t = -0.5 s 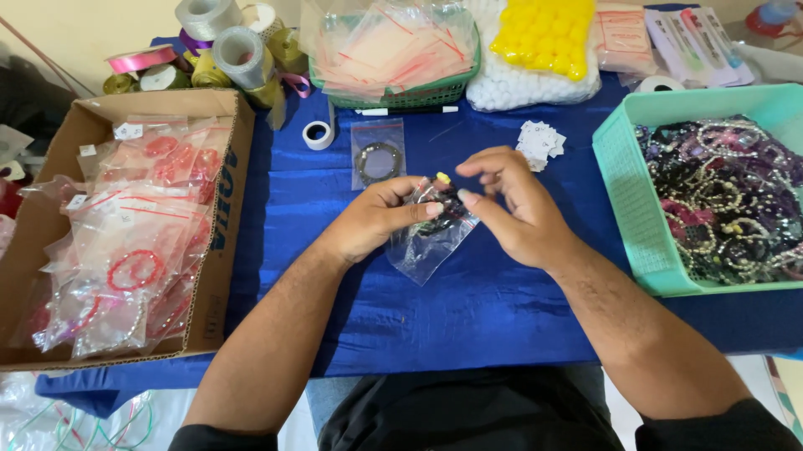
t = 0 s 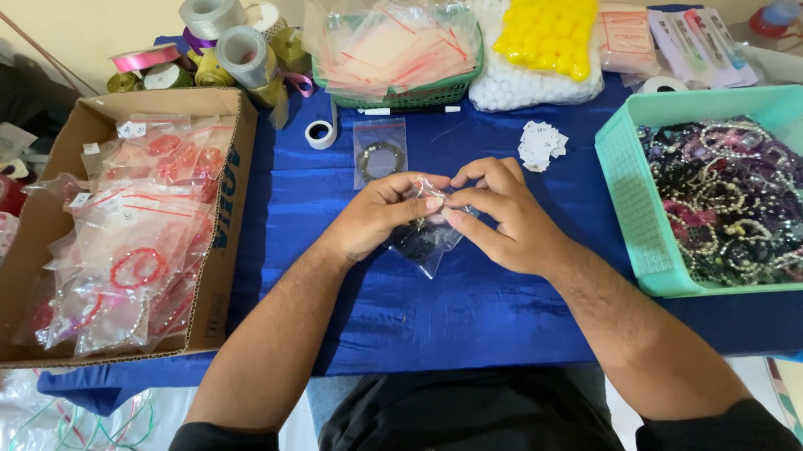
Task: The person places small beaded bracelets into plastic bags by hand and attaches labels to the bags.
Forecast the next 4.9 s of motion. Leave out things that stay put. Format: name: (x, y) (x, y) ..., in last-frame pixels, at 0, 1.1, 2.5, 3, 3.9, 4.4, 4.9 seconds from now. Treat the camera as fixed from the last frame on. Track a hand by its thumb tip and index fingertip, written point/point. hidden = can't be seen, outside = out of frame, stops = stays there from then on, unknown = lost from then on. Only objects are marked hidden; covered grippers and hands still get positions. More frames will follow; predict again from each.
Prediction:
clear zip bag with black beaded bracelet and yellow charm: (425, 233) (448, 216) (452, 232) (449, 233) (454, 228) (445, 213) (441, 195)
left hand: (434, 202)/(449, 185) (423, 180)/(441, 183) (430, 190)/(438, 191) (437, 197)/(445, 197) (431, 194)/(446, 191) (420, 178)/(437, 183) (407, 160)/(421, 154)
right hand: (453, 218)/(449, 204) (468, 187)/(473, 189) (457, 202)/(459, 201) (458, 202)/(459, 203) (457, 197)/(457, 197) (463, 187)/(471, 195) (448, 215)/(445, 202)

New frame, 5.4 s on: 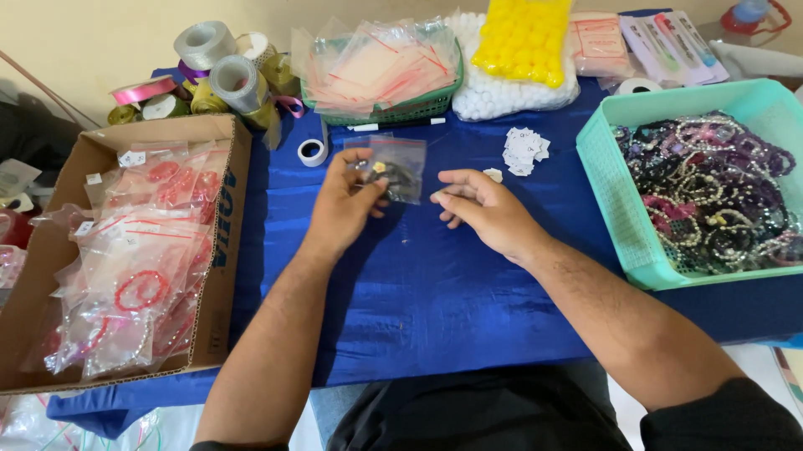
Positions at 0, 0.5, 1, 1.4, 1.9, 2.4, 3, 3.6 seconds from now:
clear zip bag with black beaded bracelet and yellow charm: (391, 172) (366, 169) (362, 162) stops
dark beaded bracelet: hidden hidden hidden hidden hidden (648, 141) (471, 186) (432, 208)
left hand: (384, 186)/(370, 155) (366, 181)/(355, 164) (358, 173)/(350, 160) (390, 182)/(383, 189) (403, 204)/(386, 217) (402, 206)/(385, 218) (409, 222)/(406, 209) (427, 219)/(422, 205)
right hand: (446, 199)/(439, 179) (436, 213)/(430, 197) (432, 221)/(426, 210) (437, 222)/(435, 205) (652, 148)/(641, 141) (642, 152)/(650, 143) (486, 172)/(484, 171) (436, 209)/(441, 199)

